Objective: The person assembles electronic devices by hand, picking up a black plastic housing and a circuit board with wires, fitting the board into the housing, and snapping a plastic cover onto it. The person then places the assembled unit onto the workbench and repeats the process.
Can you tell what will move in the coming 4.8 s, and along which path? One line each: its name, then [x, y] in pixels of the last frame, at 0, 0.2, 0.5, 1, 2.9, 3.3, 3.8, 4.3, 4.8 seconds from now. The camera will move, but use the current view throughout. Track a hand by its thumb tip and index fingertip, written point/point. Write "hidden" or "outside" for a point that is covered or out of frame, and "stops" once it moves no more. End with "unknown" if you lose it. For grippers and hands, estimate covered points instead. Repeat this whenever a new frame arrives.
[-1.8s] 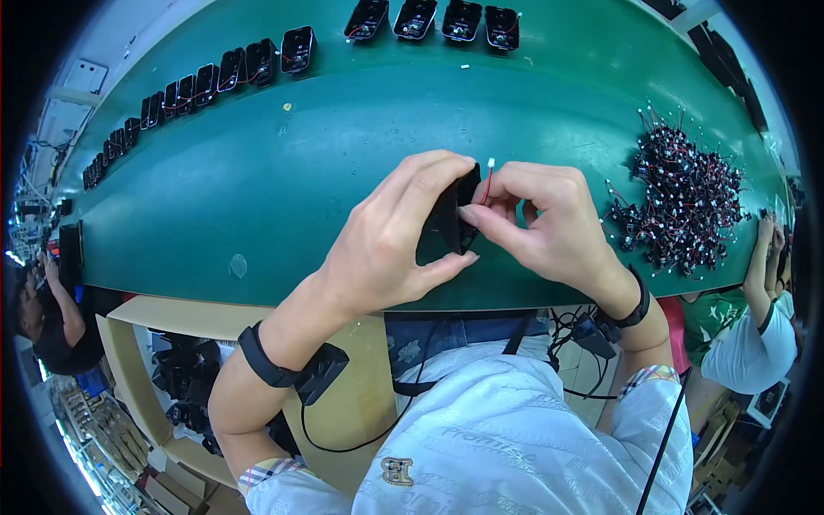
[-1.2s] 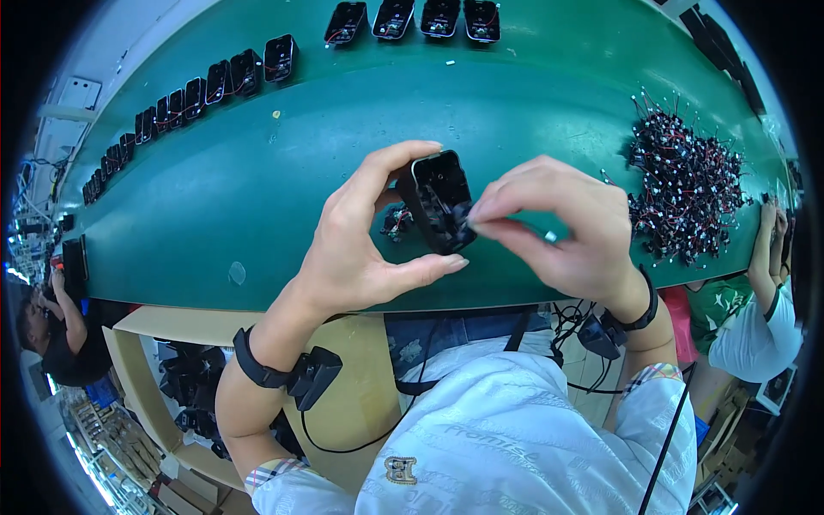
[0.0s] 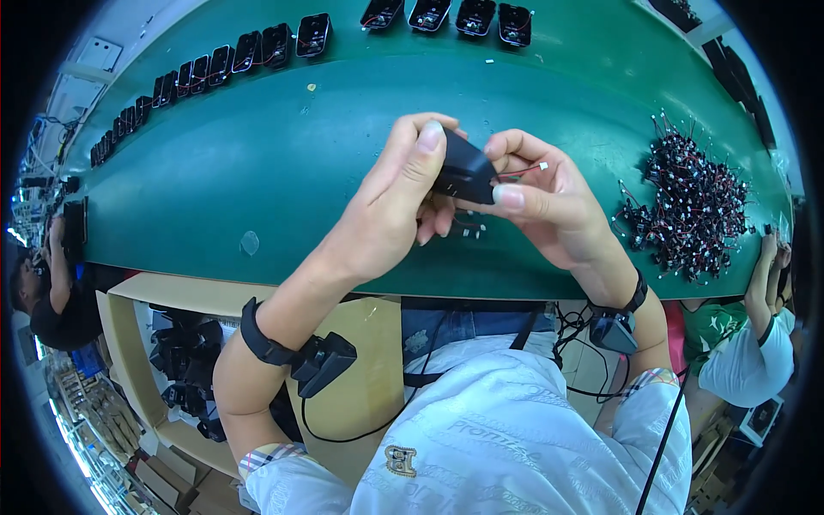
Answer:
black plastic housing: [461, 169] [476, 190] [567, 50] [552, 36] [538, 33] stops
black plastic housing: hidden hidden hidden hidden [447, 174] [428, 165] [467, 170] [476, 171] [451, 155]
small circuit board with wires: hidden hidden hidden hidden [481, 156] [471, 189] [463, 204] [456, 217] [452, 197]
left hand: [443, 131]/[459, 145] [449, 145]/[459, 128] [239, 239]/[248, 191] [256, 367]/[233, 349] [463, 172]/[465, 134] [403, 101]/[447, 125] [452, 124]/[477, 130] [487, 137]/[489, 130] [475, 111]/[449, 131]
right hand: [500, 202]/[484, 153] [509, 211]/[490, 162] [562, 80]/[567, 49] [553, 55]/[556, 29] [502, 160]/[503, 135] [504, 186]/[520, 173] [496, 190]/[518, 192] [494, 202]/[500, 194] [473, 211]/[488, 177]

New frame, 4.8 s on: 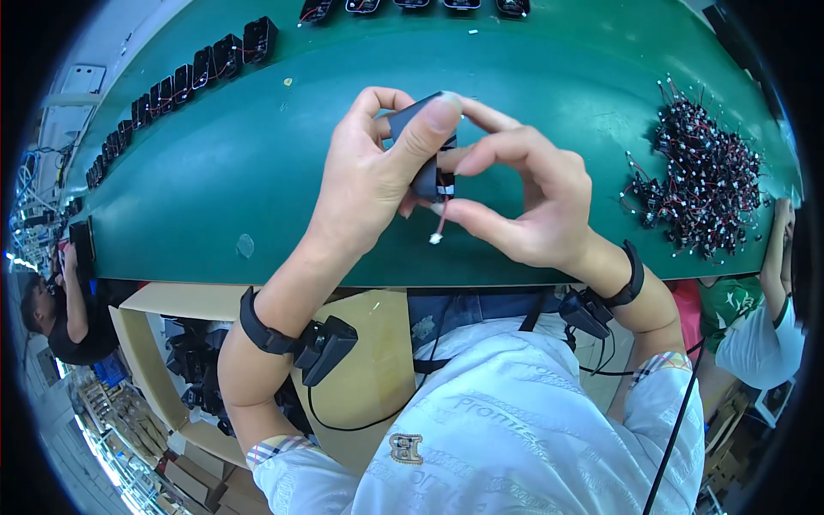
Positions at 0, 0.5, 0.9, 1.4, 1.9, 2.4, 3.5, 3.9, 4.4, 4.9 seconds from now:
black plastic housing: [425, 145] [450, 188] [581, 6] [545, 1] stops
black plastic housing: hidden hidden hidden hidden [228, 344] [358, 143] [475, 130] [487, 138] [505, 160] [504, 184]
small circuit board with wires: [444, 180] [479, 117] [508, 65] [542, 6] stops
small circuit board with wires: hidden hidden hidden hidden [447, 188] [477, 121] [507, 132] [503, 146] [501, 149] hidden
small circuit board with wires: hidden hidden hidden hidden hidden [455, 128] hidden hidden hidden [499, 132]
small circuit board with wires: hidden hidden hidden hidden hidden [449, 128] hidden hidden hidden [490, 131]
left hand: [442, 94]/[423, 117] [418, 134]/[416, 94] [191, 341]/[184, 325] [279, 378]/[256, 356] [246, 358]/[239, 350] [323, 99]/[355, 106] [462, 122]/[478, 103] [477, 165]/[490, 101] [491, 197]/[506, 116] [507, 208]/[495, 119]
right hand: [456, 205]/[468, 167] [540, 120]/[514, 107] [571, 31]/[576, 9] [567, 24]/[564, 1] [443, 199]/[430, 176] [475, 123]/[462, 100] [520, 148]/[519, 135] [519, 156]/[523, 148] [512, 162]/[522, 159] [514, 170]/[503, 115]

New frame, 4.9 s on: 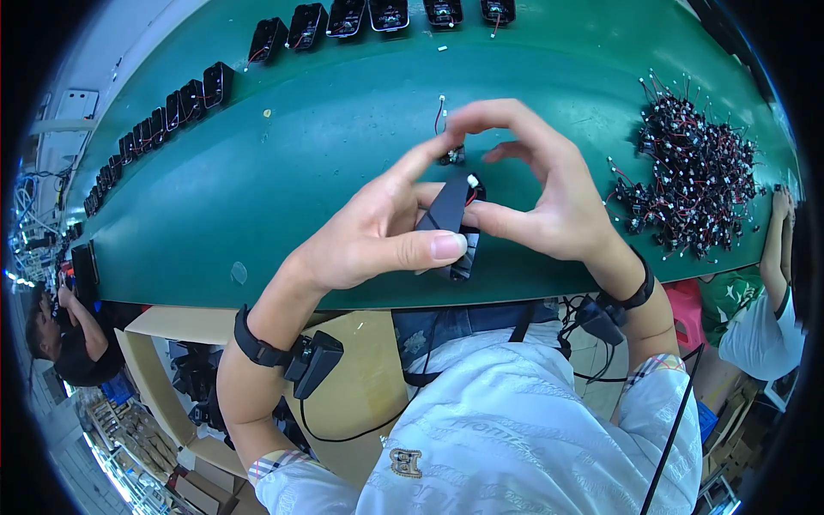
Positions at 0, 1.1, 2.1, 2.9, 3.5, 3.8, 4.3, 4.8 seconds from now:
black plastic housing: [451, 224] [547, 4] [533, 7] [507, 9] stops
black plastic housing: hidden hidden hidden [230, 362] [187, 290] [354, 203] [418, 198] [423, 203]
small circuit board with wires: [439, 216] [439, 216] [439, 216] [453, 217] [446, 204] [417, 210] [414, 219] [417, 223]
left hand: [462, 243]/[457, 140] [421, 184]/[413, 117] [357, 194]/[348, 150] [234, 359]/[211, 348] [145, 307]/[181, 272] [280, 138]/[374, 177] [404, 114]/[434, 193] [426, 130]/[419, 204]
right hand: [475, 196]/[459, 139] [548, 15]/[544, 13] [543, 17]/[549, 3] [467, 214]/[442, 215] [464, 202]/[453, 197] [453, 201]/[449, 196] [448, 215]/[441, 215] [446, 222]/[435, 218]

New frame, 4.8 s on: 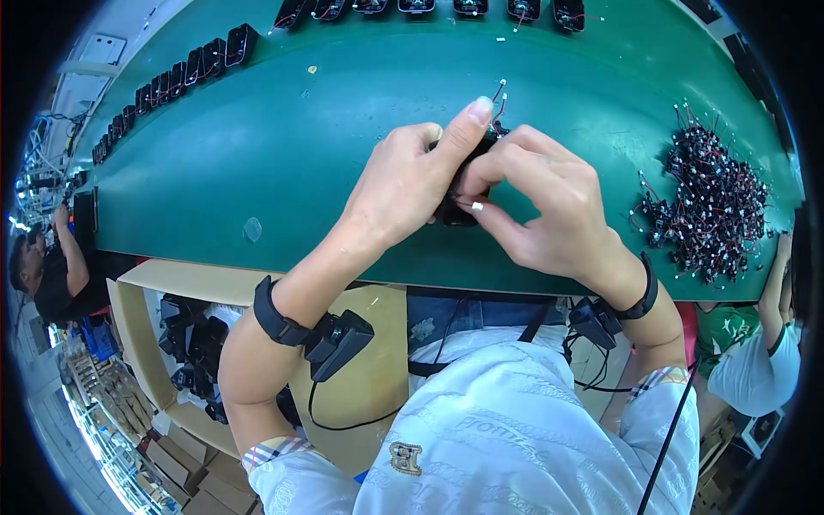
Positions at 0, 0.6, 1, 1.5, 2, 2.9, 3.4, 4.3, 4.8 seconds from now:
black plastic housing: [461, 183] [464, 149] [462, 152] [468, 161] [466, 155] [512, 179] [504, 182] [588, 18] [581, 18]
left hand: [479, 109]/[452, 185] [422, 75]/[465, 154] [465, 99]/[464, 150] [499, 127]/[484, 139] [488, 113]/[463, 152] [509, 134]/[505, 151] [508, 163]/[457, 164] [316, 168]/[307, 134] [225, 331]/[200, 314]
right hand: [482, 205]/[477, 197] [488, 189]/[499, 138] [497, 184]/[491, 141] [504, 189]/[495, 171] [503, 207]/[492, 177] [579, 172]/[503, 155] [563, 173]/[505, 158] [579, 47]/[586, 32] [585, 48]/[586, 26]

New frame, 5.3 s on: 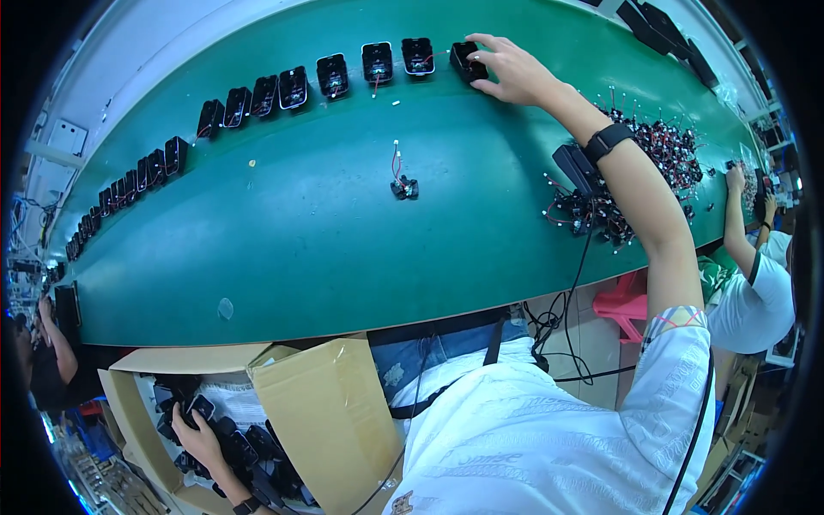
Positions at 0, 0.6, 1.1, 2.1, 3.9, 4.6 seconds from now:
black plastic housing: [469, 62] [445, 65] stops
black plastic housing: [197, 411] [145, 399] [350, 180] [389, 165] [376, 182] [492, 59]
small circuit board with wires: [409, 188] [409, 188] [418, 163] [407, 213] hidden hidden
left hand: [194, 413]/[177, 404] [150, 396]/[143, 374] [346, 165]/[369, 148] [385, 183]/[389, 166] [389, 161]/[376, 190] [214, 250]/[214, 223]
right hand: [477, 80]/[473, 57] [433, 148]/[426, 119] [423, 166]/[422, 153] [432, 212]/[440, 198] [436, 207]/[413, 168] [501, 84]/[492, 53]

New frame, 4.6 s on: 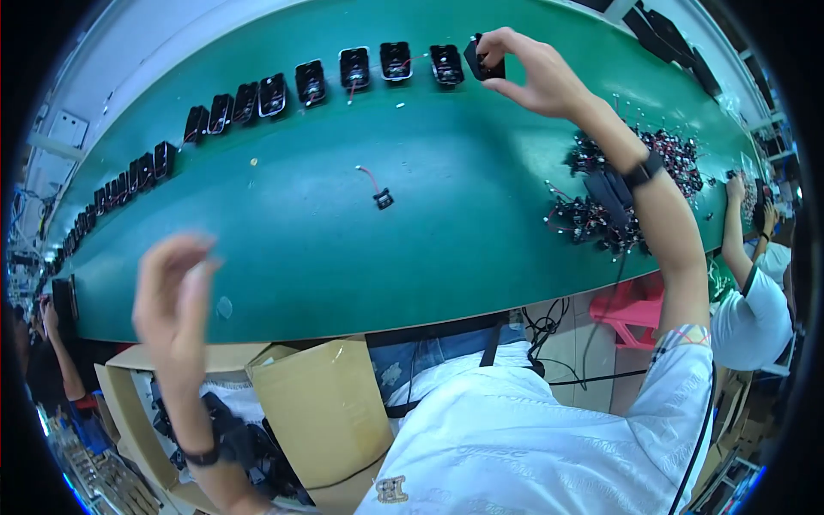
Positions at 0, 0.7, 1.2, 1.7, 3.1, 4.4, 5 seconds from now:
black plastic housing: [484, 58] [451, 70] stops
black plastic housing: hidden [210, 420] [215, 312] [373, 211] [400, 222] [400, 232] [506, 59]
small circuit board with wires: [382, 200] [382, 200] [405, 193] [410, 197] [398, 232] hidden hidden
left hand: [195, 270]/[193, 242] [224, 423]/[192, 408] [251, 337]/[196, 266] [395, 250]/[367, 174] [418, 250]/[399, 185] [426, 262]/[367, 205] [160, 368]/[148, 359]
right hand: [493, 82]/[484, 50] [470, 120]/[460, 91] [407, 196]/[405, 183] [426, 201]/[411, 193] [415, 240]/[404, 223] [422, 225]/[394, 238] [509, 74]/[510, 60]

